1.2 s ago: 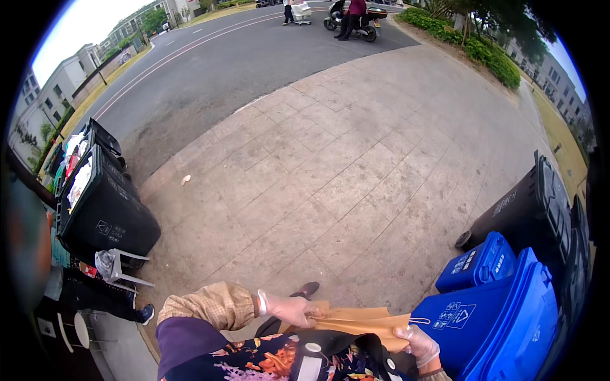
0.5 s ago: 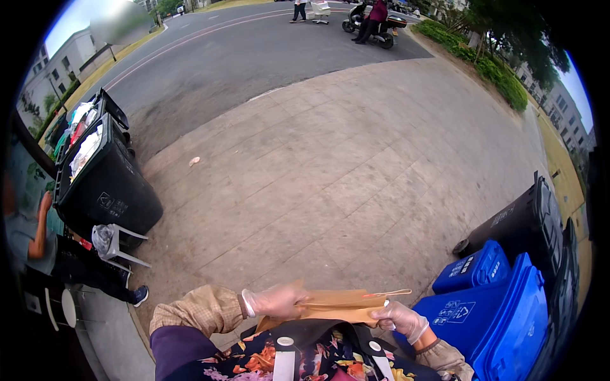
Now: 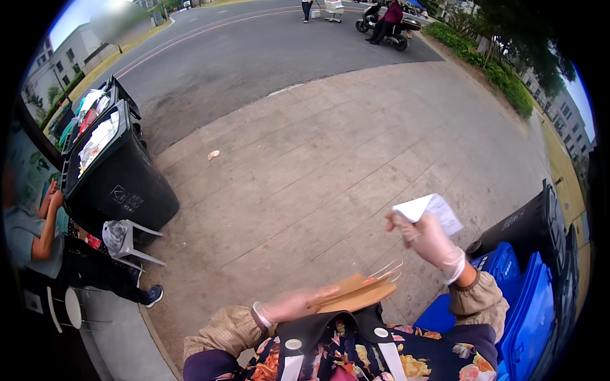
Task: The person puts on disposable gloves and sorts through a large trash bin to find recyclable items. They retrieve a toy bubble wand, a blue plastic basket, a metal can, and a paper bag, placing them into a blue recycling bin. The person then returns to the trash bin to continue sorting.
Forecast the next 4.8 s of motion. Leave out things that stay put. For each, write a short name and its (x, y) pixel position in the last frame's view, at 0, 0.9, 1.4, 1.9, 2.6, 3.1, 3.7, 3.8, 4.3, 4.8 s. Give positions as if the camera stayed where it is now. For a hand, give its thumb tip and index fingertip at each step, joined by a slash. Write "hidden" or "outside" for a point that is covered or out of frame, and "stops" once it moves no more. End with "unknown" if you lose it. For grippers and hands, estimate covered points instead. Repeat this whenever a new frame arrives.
brown paper bag: (351, 294) (273, 262) (212, 255) (161, 255) (95, 244) (83, 229) hidden hidden hidden hidden
white paper receipt: (431, 211) (270, 253) (210, 253) (138, 249) (84, 242) hidden hidden hidden hidden hidden
left hand: (324, 308)/(336, 300) (252, 265)/(255, 257) (200, 261)/(199, 255) (156, 257)/(163, 264) (91, 246)/(92, 251) (75, 204)/(76, 206) (66, 177)/(69, 180) (66, 178)/(68, 180) (99, 222)/(102, 225) (98, 141)/(99, 141)
right hand: (398, 228)/(394, 230) (268, 263)/(270, 266) (213, 255)/(211, 257) (156, 251)/(163, 256) (106, 150)/(108, 154) (113, 144)/(115, 143) (116, 146)/(116, 146) (115, 146)/(115, 146) (110, 147)/(110, 147) (122, 132)/(121, 135)

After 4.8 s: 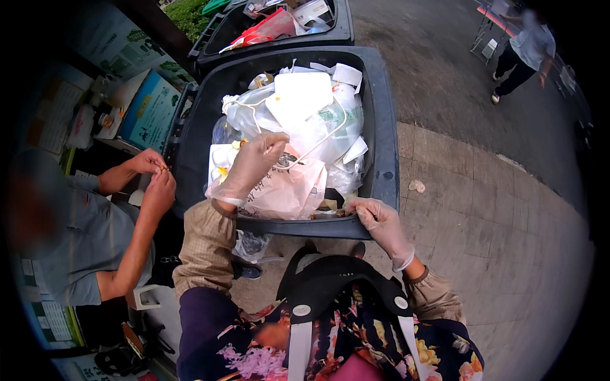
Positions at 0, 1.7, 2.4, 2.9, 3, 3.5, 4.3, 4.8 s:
white food container with clear lid: (298, 105) (382, 133) (377, 141) (375, 136) (372, 138) (366, 137) (375, 142) (382, 143)
left hand: (280, 149)/(282, 144) (381, 142)/(390, 130) (374, 155)/(383, 141) (373, 147)/(376, 140) (370, 147)/(376, 143) (361, 146)/(373, 143) (357, 159)/(373, 154) (374, 160)/(382, 151)
right hand: (359, 209)/(353, 204) (376, 178)/(388, 134) (380, 167)/(381, 163) (378, 158)/(383, 156) (374, 157)/(379, 156) (365, 156)/(368, 158) (364, 169)/(371, 167) (370, 168)/(382, 169)

